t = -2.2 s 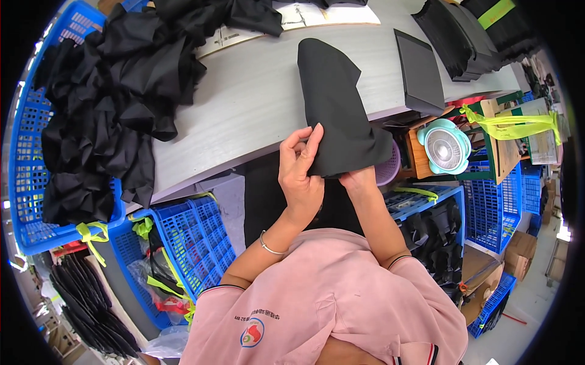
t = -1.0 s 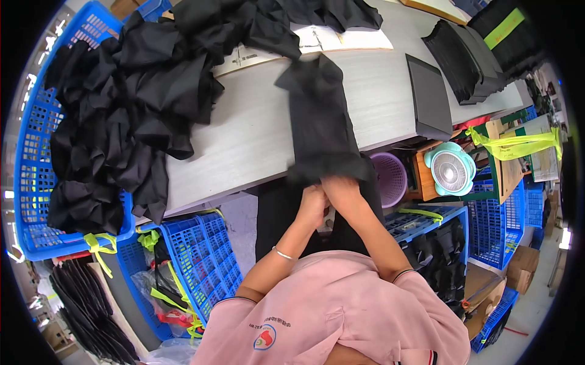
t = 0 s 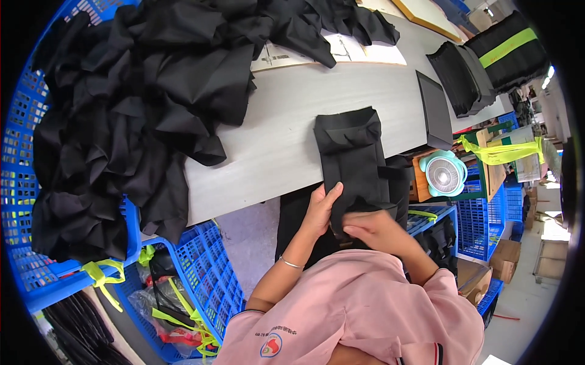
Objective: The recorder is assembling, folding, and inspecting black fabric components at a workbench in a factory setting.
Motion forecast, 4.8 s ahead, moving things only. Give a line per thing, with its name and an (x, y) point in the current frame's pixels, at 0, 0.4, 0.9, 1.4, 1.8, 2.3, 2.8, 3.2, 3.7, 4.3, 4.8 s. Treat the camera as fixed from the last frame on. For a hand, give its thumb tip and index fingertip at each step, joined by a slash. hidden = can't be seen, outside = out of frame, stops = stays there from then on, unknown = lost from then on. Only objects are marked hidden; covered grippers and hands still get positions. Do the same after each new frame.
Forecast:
black fabric pouch with strap loop: (353, 172) (343, 182) (344, 189) (364, 190) (363, 187) (372, 163) (363, 152) (364, 152) (368, 152) (362, 153) (427, 207)
left hand: (342, 185)/(348, 180) (328, 193)/(337, 187) (323, 188)/(334, 188) (351, 191)/(349, 180) (358, 191)/(350, 180) (352, 160)/(348, 156) (354, 142)/(351, 127) (368, 159)/(373, 134) (370, 164)/(379, 132) (359, 159)/(368, 128) (330, 126)/(326, 116)
right hand: (352, 229)/(349, 227) (372, 166)/(373, 171) (367, 185)/(381, 188) (378, 187)/(374, 178) (380, 184)/(375, 170) (392, 153)/(384, 149) (378, 140)/(388, 147) (387, 131)/(387, 114) (399, 118)/(390, 106) (376, 180)/(370, 173) (425, 234)/(427, 226)

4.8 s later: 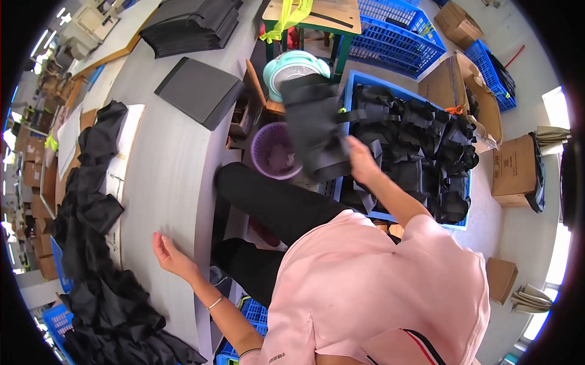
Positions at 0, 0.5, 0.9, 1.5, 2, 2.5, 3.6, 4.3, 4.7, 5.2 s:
black fabric pouch with strap loop: (99, 212) (99, 212) (99, 212) (99, 212) (154, 230) (187, 183) (228, 202) (230, 213) (208, 241) (266, 234)
left hand: (163, 237)/(158, 231) (290, 195)/(288, 188) (447, 231)/(433, 238) (306, 228)/(288, 227) (185, 250)/(163, 252) (235, 227)/(224, 222) (297, 229)/(294, 224) (194, 243)/(195, 240) (157, 265)/(166, 262) (210, 265)/(213, 264)
right hand: (347, 146)/(339, 139) (314, 138)/(311, 129) (176, 252)/(169, 246) (138, 208)/(131, 200) (187, 248)/(178, 246) (216, 204)/(214, 197) (183, 280)/(178, 275) (208, 238)/(195, 230) (246, 236)/(239, 232) (218, 226)/(206, 223)

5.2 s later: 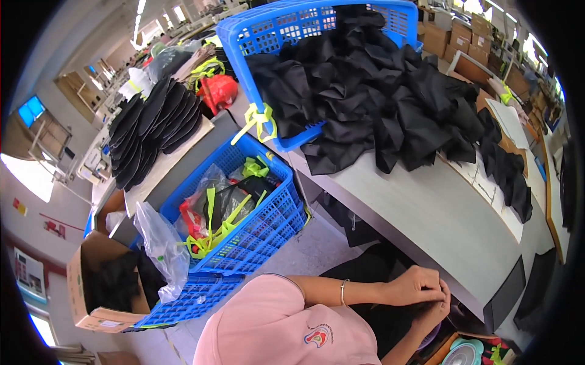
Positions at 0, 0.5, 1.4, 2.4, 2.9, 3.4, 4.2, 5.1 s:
black fabric pouch with strap loop: (402, 319) (399, 323) (391, 284) (402, 287) (396, 273) (469, 229) (473, 246) (474, 227)
left hand: (440, 295)/(436, 293) (415, 296)/(416, 309) (392, 309)/(397, 316) (419, 288)/(435, 270) (416, 268)/(424, 262) (436, 258)/(442, 252) (465, 227)/(468, 234) (446, 229)/(449, 208)
right hand: (439, 294)/(443, 281) (434, 280)/(427, 286) (421, 295)/(423, 292) (427, 296)/(440, 283) (413, 312)/(415, 310) (500, 250)/(499, 246) (480, 275)/(476, 260) (470, 277)/(481, 270)

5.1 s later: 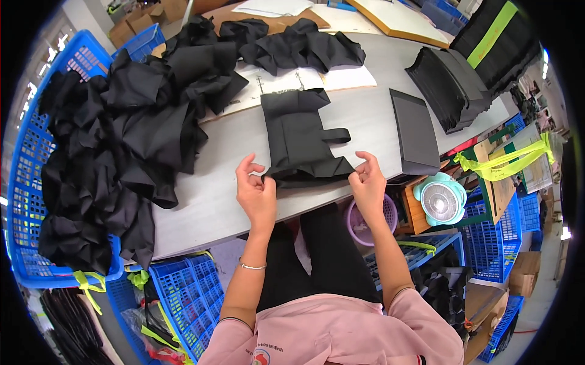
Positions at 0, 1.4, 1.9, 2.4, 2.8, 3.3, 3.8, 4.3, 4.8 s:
black fabric pouch with strap loop: (302, 139) (309, 145) (309, 145) (307, 140) (312, 138) (355, 167) (369, 168) (378, 172) (377, 179)
flat black stiffener panel: (415, 130) (298, 200) (290, 206) (321, 214) (308, 202) (310, 199) hidden hidden hidden
left hand: (275, 175)/(255, 157) (317, 245)/(326, 200) (315, 232)/(325, 221) (287, 180)/(291, 170) (283, 183)/(289, 154) (314, 202)/(348, 180) (320, 210)/(335, 197) (359, 254)/(378, 240) (356, 243)/(349, 215)
right hand: (353, 172)/(357, 154) (339, 252)/(337, 250) (331, 256)/(343, 234) (351, 245)/(353, 229) (343, 239)/(347, 225) (339, 240)/(349, 220) (340, 229)/(354, 211) (368, 197)/(360, 195) (382, 208)/(372, 194)

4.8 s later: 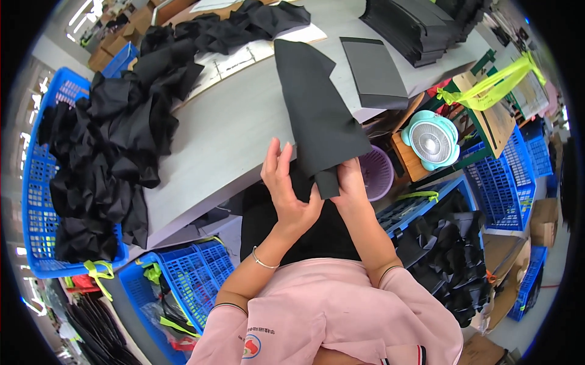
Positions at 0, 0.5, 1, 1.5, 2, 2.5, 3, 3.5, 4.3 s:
black fabric pouch with strap loop: (318, 109) (291, 113) (277, 119) (278, 113) (283, 108) (289, 123) (269, 111) (260, 117) (277, 110)
left hand: (314, 180)/(287, 146) (293, 172)/(293, 144) (290, 178)/(285, 145) (287, 178)/(275, 143) (266, 176)/(253, 152) (266, 173)/(272, 171) (284, 170)/(290, 173) (268, 146)/(259, 139) (318, 157)/(323, 149)
right hand: (334, 139)/(323, 128) (318, 134)/(307, 133) (307, 131)/(297, 136) (300, 130)/(293, 128) (295, 136)/(295, 126) (287, 167)/(288, 158) (269, 153)/(272, 142) (263, 161)/(263, 145) (282, 170)/(279, 151)

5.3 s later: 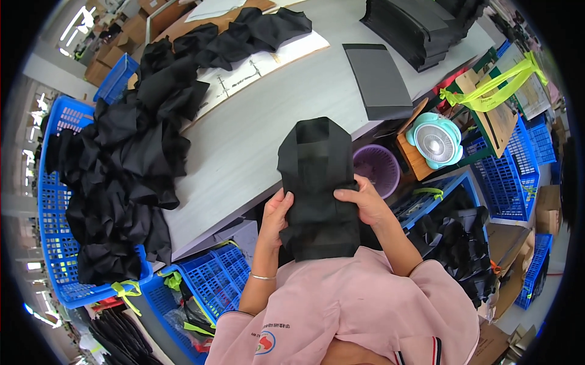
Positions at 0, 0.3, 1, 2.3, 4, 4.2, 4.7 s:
black fabric pouch with strap loop: (318, 190) (298, 185) (302, 200) (288, 170) (280, 168) (286, 167) (331, 204)
left hand: (291, 192)/(299, 181) (274, 189)/(279, 182) (279, 203)/(287, 198) (253, 178)/(264, 174) (273, 218)/(272, 226) (273, 214)/(275, 213) (290, 213)/(291, 204)
right hand: (336, 190)/(331, 176) (333, 163)/(341, 148) (277, 128)/(278, 133) (297, 120)/(303, 119) (302, 115)/(308, 115) (308, 116)/(315, 115) (374, 198)/(369, 189)

